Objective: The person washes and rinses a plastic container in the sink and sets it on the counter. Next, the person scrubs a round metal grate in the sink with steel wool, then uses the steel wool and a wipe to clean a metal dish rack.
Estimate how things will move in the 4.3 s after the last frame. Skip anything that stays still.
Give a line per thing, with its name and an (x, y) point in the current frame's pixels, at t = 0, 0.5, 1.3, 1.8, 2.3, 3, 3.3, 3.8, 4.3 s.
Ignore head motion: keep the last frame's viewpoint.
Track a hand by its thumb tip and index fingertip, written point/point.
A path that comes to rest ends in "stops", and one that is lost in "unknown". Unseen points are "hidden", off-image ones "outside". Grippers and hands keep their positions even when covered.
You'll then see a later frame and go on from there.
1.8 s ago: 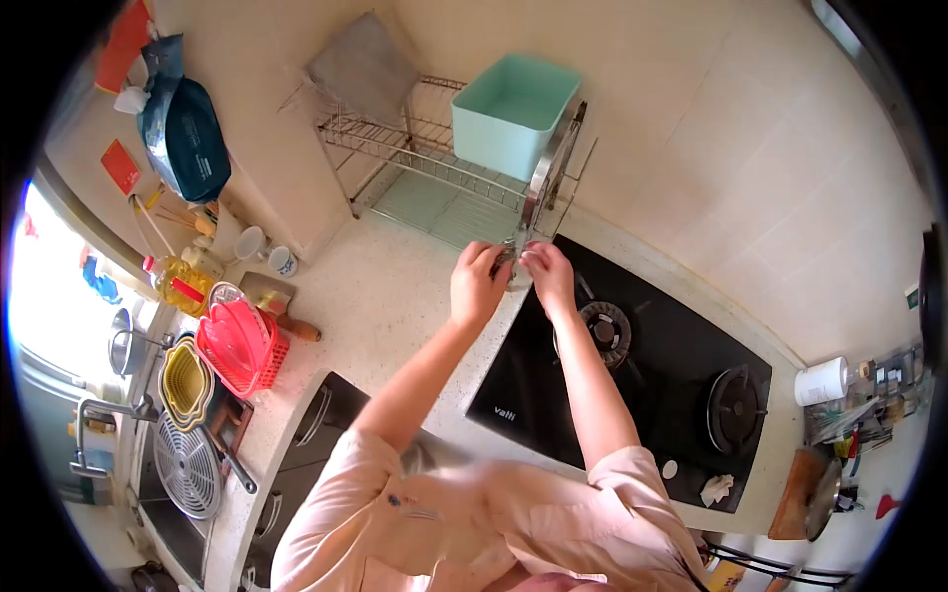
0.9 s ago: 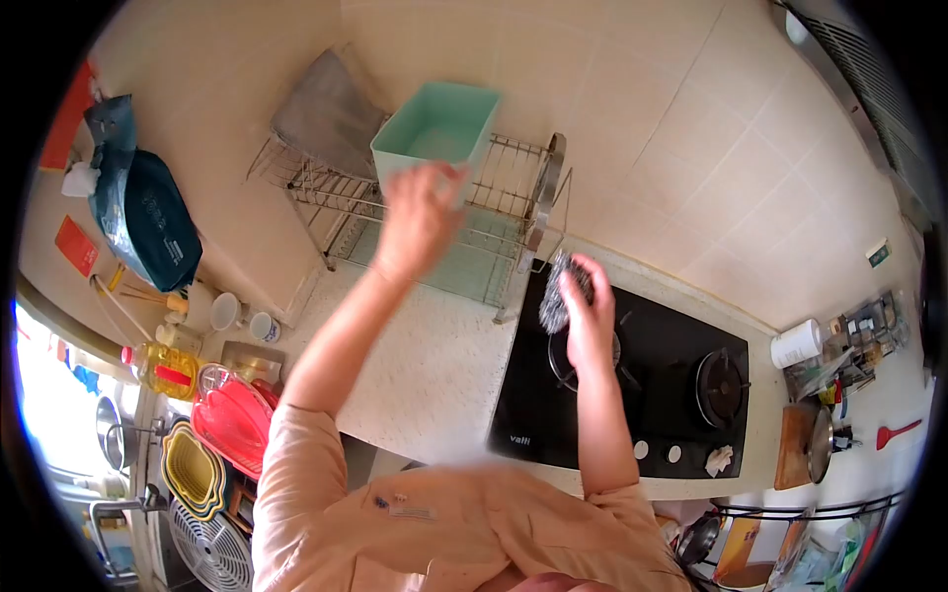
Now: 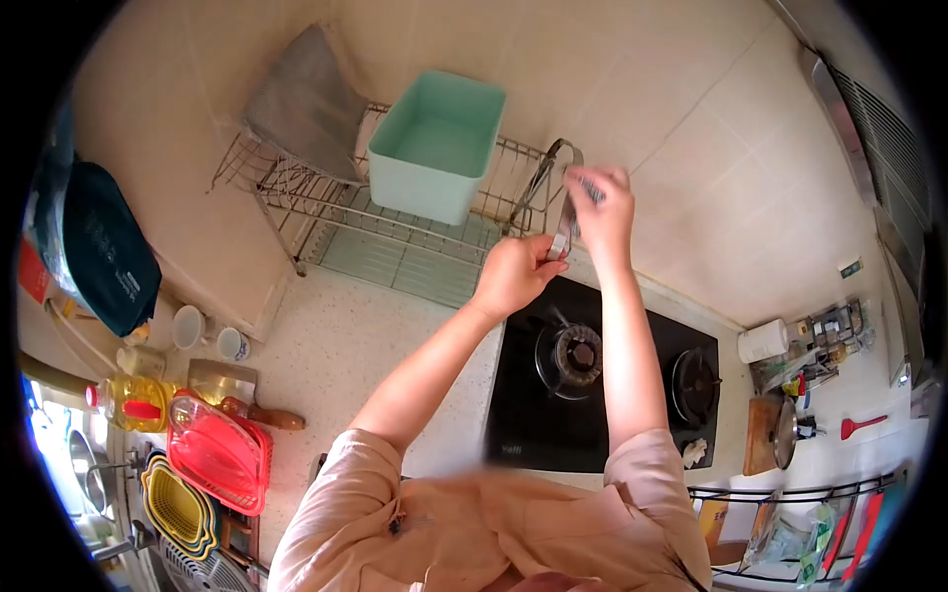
steel wool scrubber: (590, 191) (594, 182) (573, 301) (522, 330) (529, 315) (526, 315) (530, 313) (520, 317) (490, 335)
left hand: (559, 264)/(541, 260) (557, 266)/(541, 262) (549, 289)/(546, 248) (500, 281)/(520, 256) (494, 281)/(517, 260) stops
right hand: (565, 192)/(571, 184) (570, 174)/(573, 169) (571, 272)/(572, 263) (516, 313)/(524, 304) (514, 304)/(522, 303) (510, 306)/(516, 303) (511, 306)/(516, 303) (508, 305)/(508, 301) (479, 336)/(492, 329)

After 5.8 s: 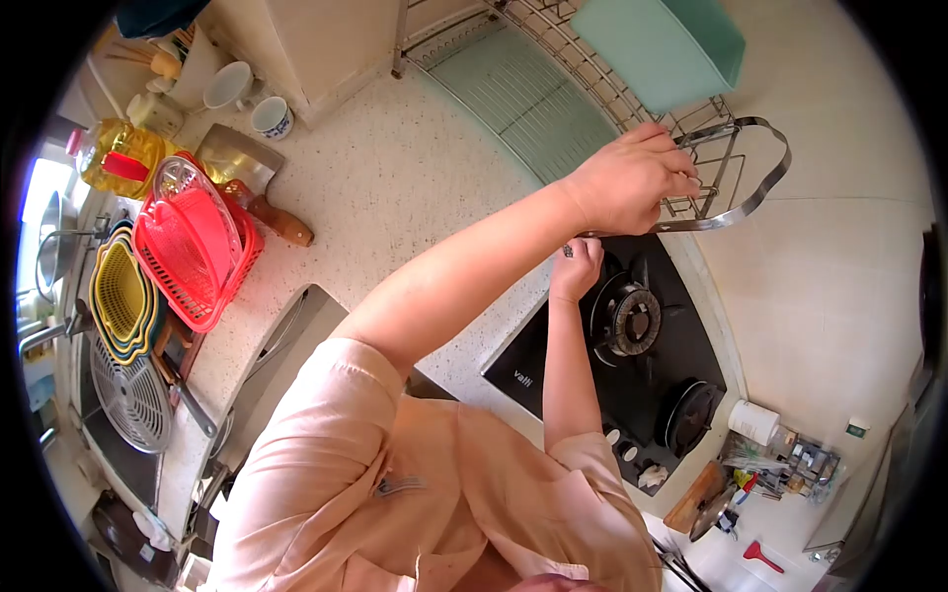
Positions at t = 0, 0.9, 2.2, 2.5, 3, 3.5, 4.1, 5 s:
steel wool scrubber: (570, 250) (584, 259) outside outside outside outside (372, 9) (294, 125)
left hand: (652, 196)/(691, 195) (640, 206)/(692, 199) outside outside outside outside (388, 18)/outside (299, 117)/(288, 109)
right hand: (567, 243)/(572, 241) (584, 255)/(595, 253) (745, 168)/(787, 163) (745, 168)/(788, 162) (744, 171)/(785, 164) (745, 169)/(788, 164) (747, 171)/(788, 166) (723, 218)/(771, 207)

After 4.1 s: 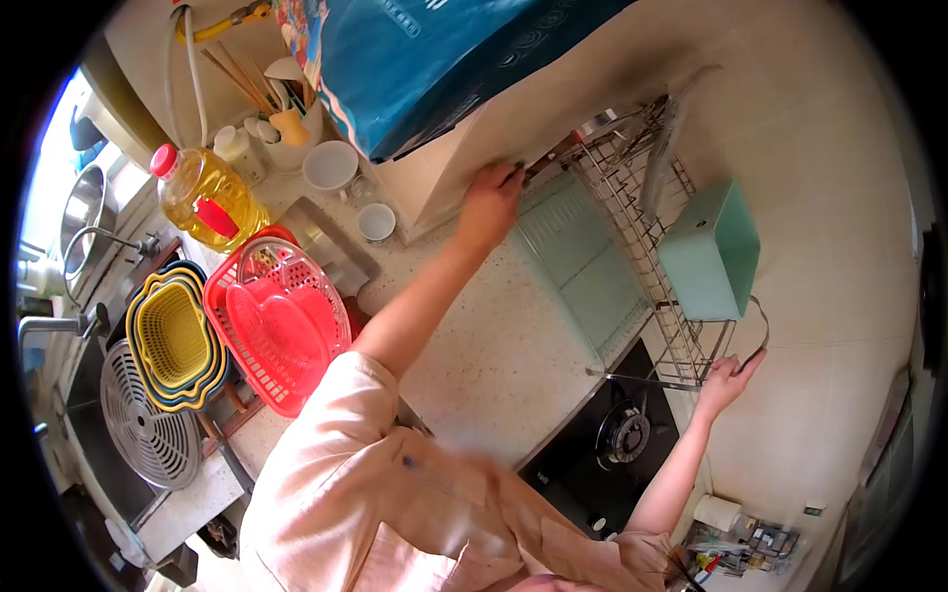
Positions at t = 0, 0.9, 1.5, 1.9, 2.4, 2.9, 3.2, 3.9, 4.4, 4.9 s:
steel wool scrubber: (511, 172) (440, 262) (492, 253) (500, 227) (481, 242) (490, 231) (476, 260) (489, 235) (476, 241) (472, 242)
left hand: (522, 187)/(527, 167) (446, 269)/(424, 246) (490, 265)/(483, 246) (489, 244)/(484, 225) (483, 248)/(477, 231) (485, 239)/(477, 224) (470, 259)/(462, 246) (465, 244)/(460, 233) (474, 250)/(472, 243) (467, 242)/(461, 231)
right hand: (736, 357)/(764, 351) (715, 407)/(743, 401) (575, 294)/(594, 266) (583, 285)/(594, 260) (587, 284)/(598, 258) (590, 282)/(599, 252) (592, 280)/(601, 251) (587, 283)/(603, 256) (589, 280)/(602, 251) (590, 277)/(603, 247)

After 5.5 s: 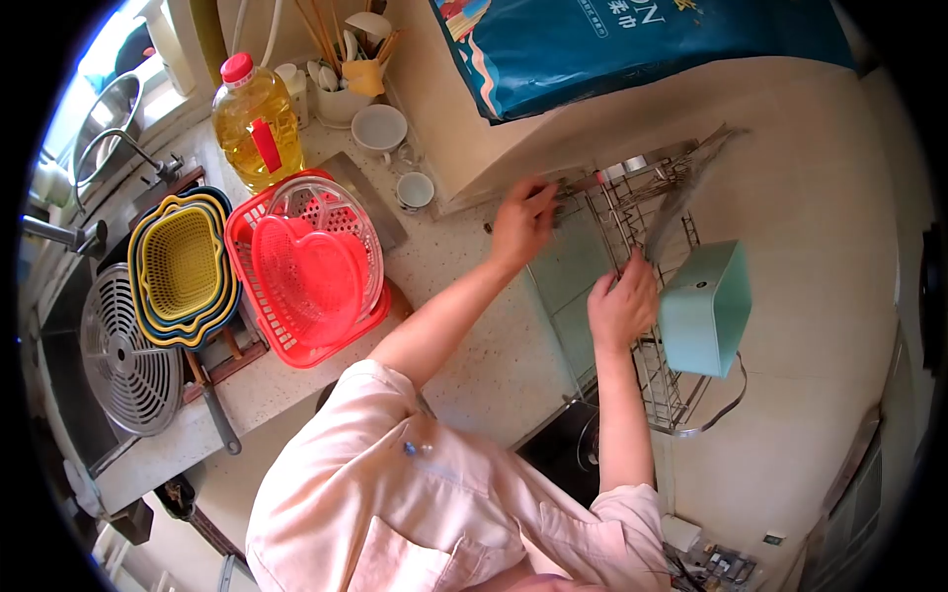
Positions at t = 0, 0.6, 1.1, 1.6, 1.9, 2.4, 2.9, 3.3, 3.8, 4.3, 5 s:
steel wool scrubber: (551, 197) (566, 195) (521, 219) (483, 228) (534, 205) (586, 183) (472, 300) (483, 270) stops
left hand: (552, 204)/(560, 187) (569, 209)/(582, 191) (513, 218)/(517, 202) (481, 227)/(477, 216) (532, 210)/(526, 197) (571, 195)/(570, 173) (466, 327)/(461, 292) (437, 434)/(428, 427) unknown
right hand: (618, 273)/(636, 248) (619, 273)/(638, 248) (617, 268)/(639, 243) (620, 269)/(640, 244) (619, 268)/(640, 244) (621, 269)/(641, 246) (467, 333)/(472, 306) (487, 327)/(507, 303) (550, 309)/(604, 272) (534, 76)/(573, 12) (551, 484)/(550, 454)

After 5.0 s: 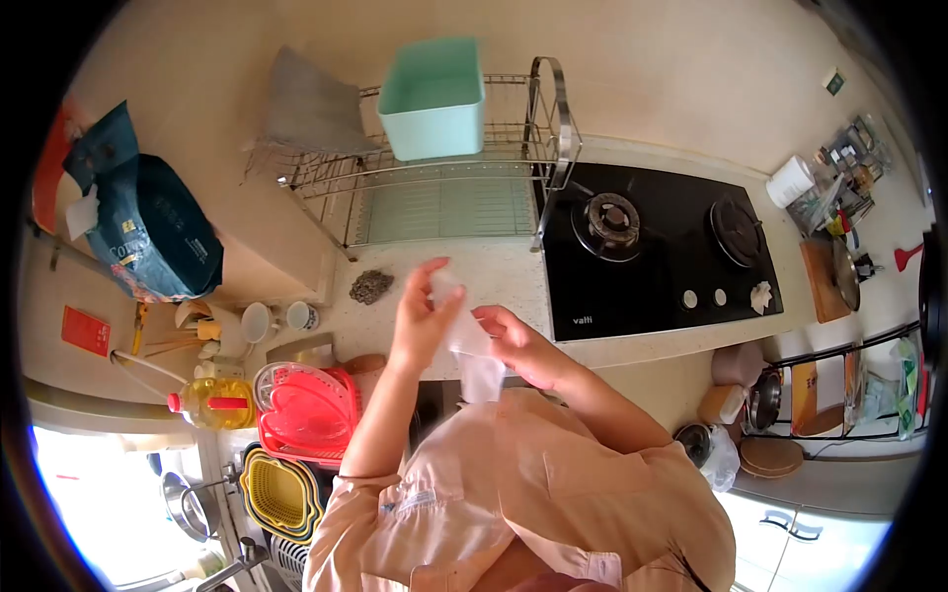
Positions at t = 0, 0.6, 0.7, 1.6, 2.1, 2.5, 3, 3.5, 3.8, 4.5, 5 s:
white wipe: (471, 340) (559, 130) (545, 116) (540, 64) (547, 98) (561, 112) (555, 233) (562, 183) (548, 229) (558, 191) (562, 197)
left hand: (465, 291)/(451, 263) (545, 176)/(546, 158) (544, 173)/(545, 158) (544, 167)/(541, 153) (542, 167)/(541, 153) (531, 169)/(537, 155) (563, 253)/(556, 222) (565, 191)/(559, 180) (554, 229)/(556, 218) (553, 195)/(545, 186) (556, 193)/(549, 185)
right hand: (485, 338)/(469, 321) (559, 171)/(562, 137) (549, 162)/(549, 127) (548, 98)/(540, 74) (543, 90)/(534, 74) (549, 111)/(547, 97) (560, 247)/(555, 252) (576, 142)/(572, 135) (554, 134)/(564, 144) stops

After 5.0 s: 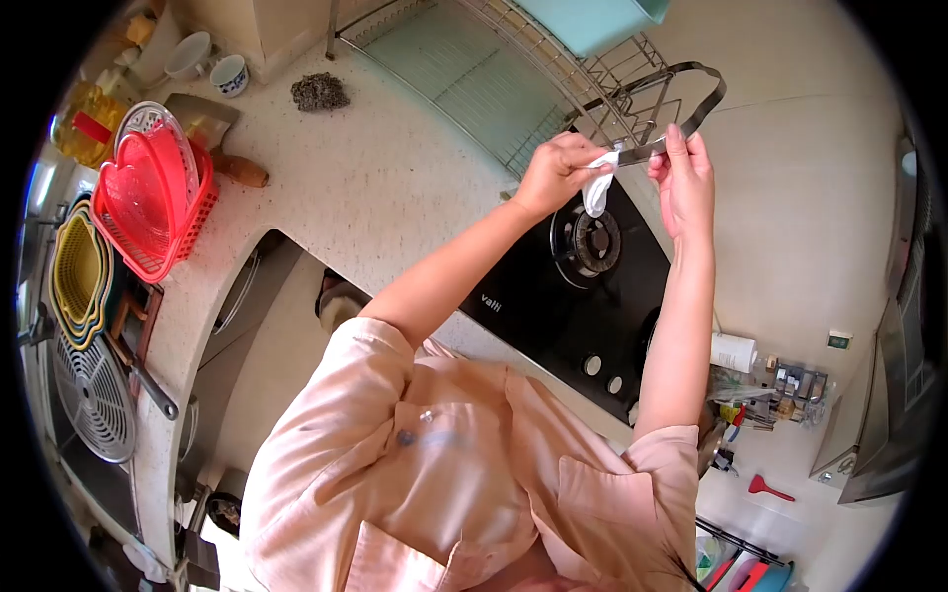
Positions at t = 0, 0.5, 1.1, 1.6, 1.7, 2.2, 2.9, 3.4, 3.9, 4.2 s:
white wipe: (600, 181) (487, 184) (519, 204) (586, 190) (613, 178) (519, 209) (530, 196) (603, 181) (554, 178) (356, 28)
left hand: (604, 171)/(605, 159) (478, 185)/(473, 179) (511, 203)/(507, 196) (574, 188)/(570, 179) (597, 182)/(593, 173) (502, 200)/(502, 194) (539, 185)/(542, 176) (607, 168)/(604, 154) (551, 155)/(543, 150) (338, 31)/(333, 31)

